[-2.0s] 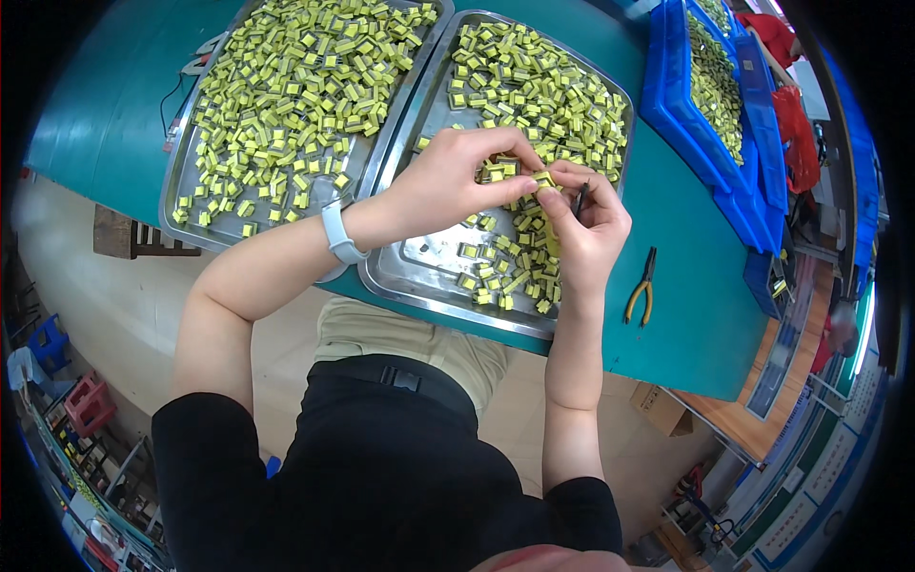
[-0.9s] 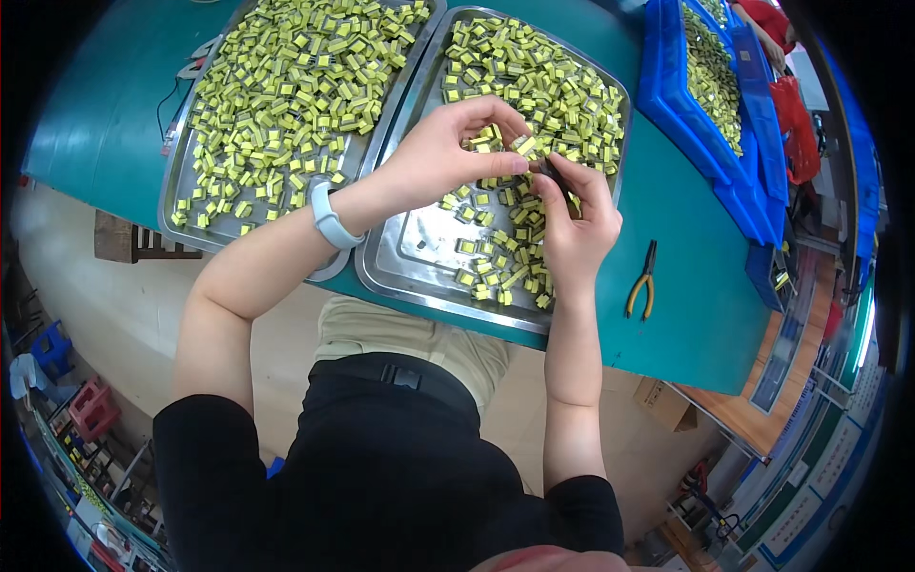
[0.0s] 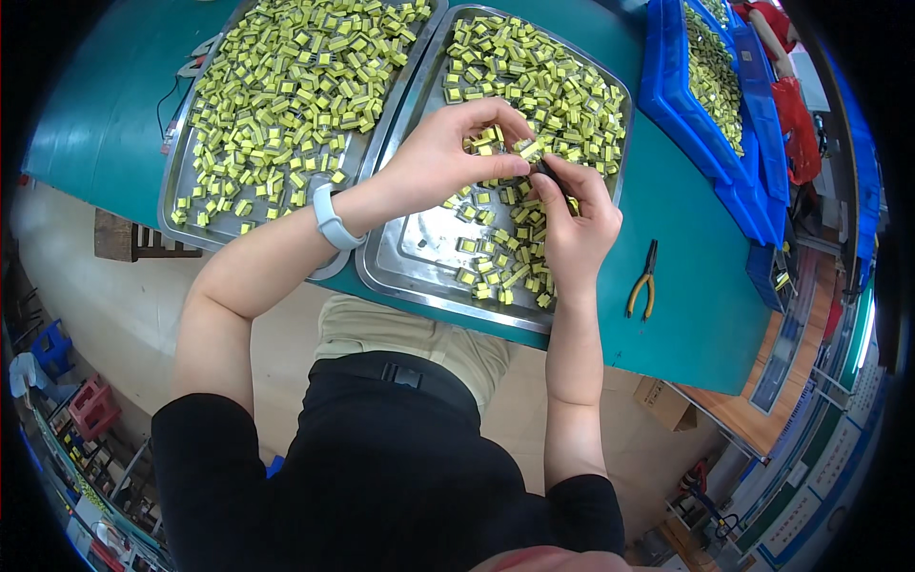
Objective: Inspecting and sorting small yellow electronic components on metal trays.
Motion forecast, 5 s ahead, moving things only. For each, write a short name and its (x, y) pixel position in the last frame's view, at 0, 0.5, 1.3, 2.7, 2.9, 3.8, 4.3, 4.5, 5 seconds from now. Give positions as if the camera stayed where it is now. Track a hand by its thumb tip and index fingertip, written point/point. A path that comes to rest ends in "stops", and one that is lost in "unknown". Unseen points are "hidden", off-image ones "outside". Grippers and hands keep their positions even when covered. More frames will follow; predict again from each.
handful of yellow components: (485, 139) (482, 135) hidden (463, 137) (468, 138) (480, 136) (481, 137) (482, 140) hidden
small yellow component: hidden hidden hidden hidden (522, 176) (531, 153) (529, 157) (530, 160) (521, 161)
left hand: (525, 170)/(527, 143) (524, 166)/(524, 142) (520, 134)/(531, 132) (488, 89)/(492, 123) (508, 120)/(511, 133) (524, 141)/(538, 149) (525, 147)/(538, 154) (525, 148)/(538, 155) (520, 133)/(525, 163)
right hand: (539, 179)/(547, 162) (539, 180)/(547, 161) (541, 180)/(551, 157) (513, 209)/(508, 193) (534, 192)/(539, 172) (549, 182)/(556, 164) (550, 183)/(553, 168) (549, 182)/(554, 167) (540, 187)/(547, 170)

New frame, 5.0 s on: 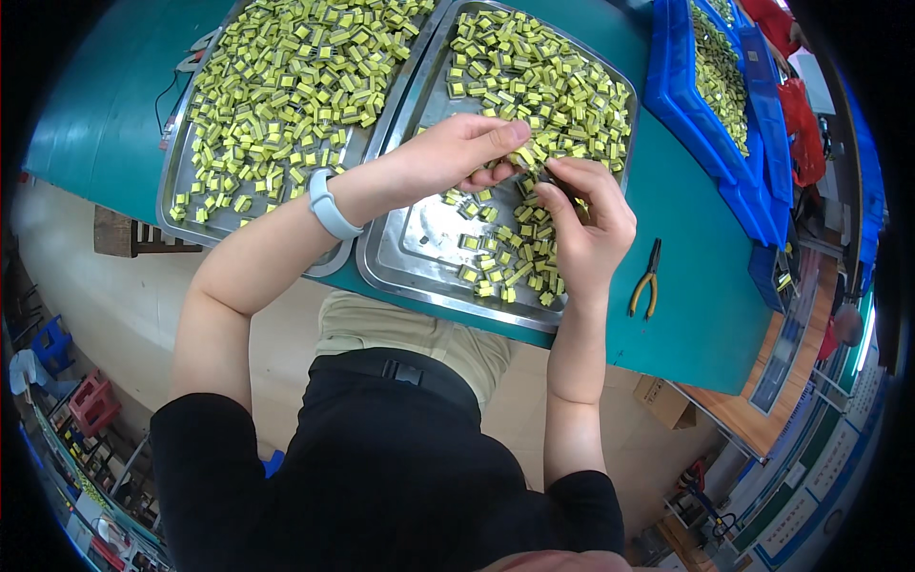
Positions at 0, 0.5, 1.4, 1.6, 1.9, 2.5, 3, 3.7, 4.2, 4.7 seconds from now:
small black hand tool: (559, 183) (550, 188) (548, 178) (545, 181) (560, 175) (569, 162) (571, 164) (561, 167) (557, 181) (561, 182)
small yellow component: (525, 157) (516, 170) (507, 157) (506, 154) hidden hidden hidden hidden hidden hidden
left hand: (525, 129)/(529, 159) (534, 136)/(516, 185) (521, 126)/(506, 173) (520, 128)/(505, 167) (424, 18)/(416, 23) (420, 157)/(483, 132) (472, 200)/(506, 164) (515, 166)/(523, 144) (526, 139)/(529, 140) (525, 140)/(528, 146)
right hand: (544, 184)/(552, 167) (537, 193)/(543, 170) (538, 189)/(551, 160) (537, 191)/(546, 163) (548, 187)/(559, 158) (558, 175)/(572, 150) (556, 176)/(572, 150) (547, 178)/(560, 151) (531, 187)/(550, 159) (542, 187)/(564, 161)

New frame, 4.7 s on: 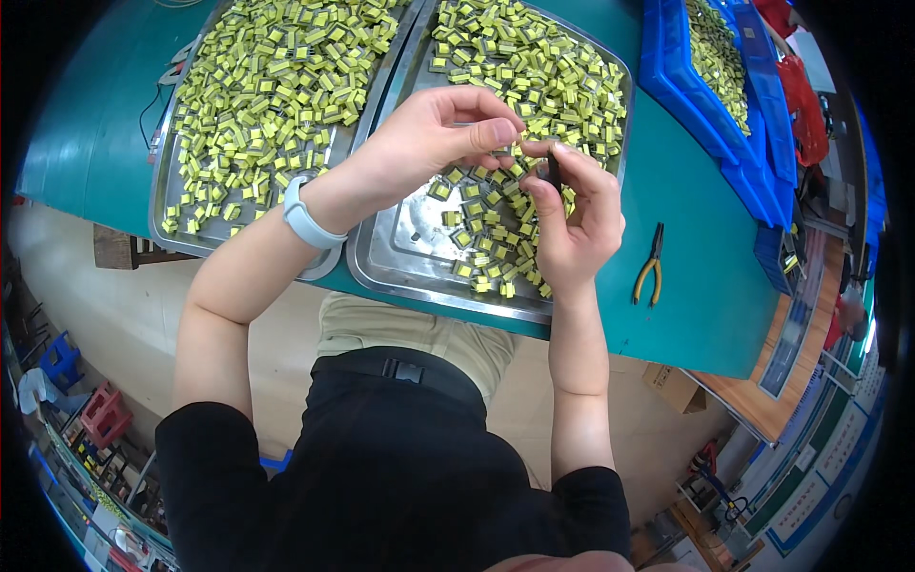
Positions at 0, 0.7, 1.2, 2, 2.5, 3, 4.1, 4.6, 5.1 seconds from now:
small black hand tool: (553, 170) (554, 176) (560, 165) (549, 171) (548, 177) (540, 180) (518, 194) stops
small yellow component: (516, 147) (512, 140) (509, 140) (514, 130) (512, 144) (496, 139) (479, 165) stops
left hand: (511, 128)/(516, 134) (504, 115)/(515, 128) (500, 118)/(514, 123) (507, 125)/(511, 115) (508, 121)/(515, 130) (501, 97)/(510, 135) (506, 113)/(493, 161) (503, 117)/(490, 166) (505, 124)/(492, 173)
right hand: (533, 176)/(554, 148) (531, 177)/(551, 150) (540, 177)/(562, 146) (535, 183)/(553, 149) (530, 174)/(542, 147) (521, 176)/(529, 152) (500, 200)/(510, 170) stops

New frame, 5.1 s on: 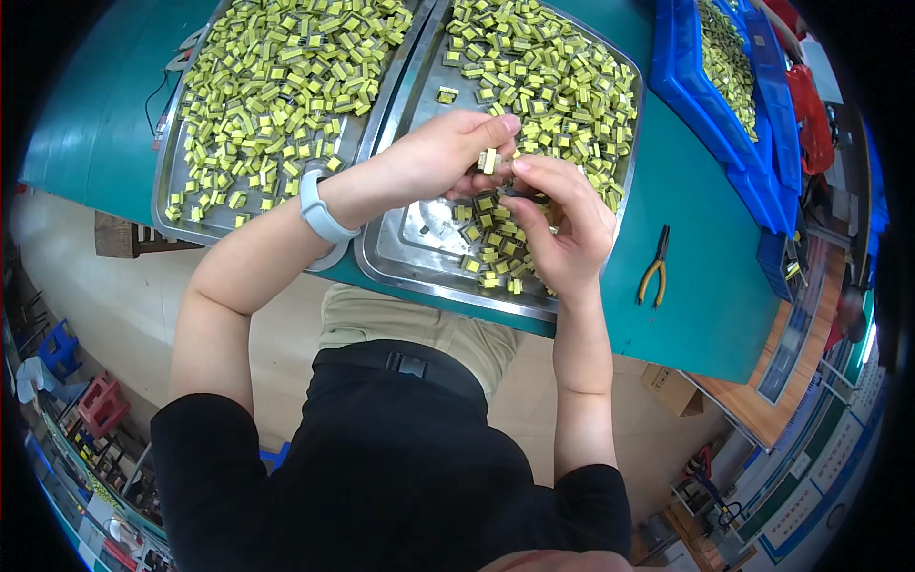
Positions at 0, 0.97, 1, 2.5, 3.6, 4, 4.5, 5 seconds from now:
small black hand tool: (526, 192) hidden hidden (563, 168) (559, 170) (552, 174) hidden hidden
small yellow component: (489, 162) (486, 161) (485, 160) (471, 124) hidden hidden hidden hidden
small yellow component: hidden hidden hidden (522, 139) (531, 140) (513, 140) (508, 150) (506, 155)
left hand: (519, 120)/(504, 168) (514, 116)/(493, 158) (514, 116)/(492, 157) (519, 149)/(523, 133) (529, 132)/(539, 137) (518, 110)/(524, 153) (515, 120)/(501, 161) (519, 128)/(511, 168)
right hand: (509, 195)/(518, 164) (514, 184)/(514, 166) (514, 184)/(514, 166) (543, 166)/(554, 140) (544, 169)/(552, 146) (540, 171)/(547, 152) (532, 172)/(533, 160) (533, 173)/(532, 161)

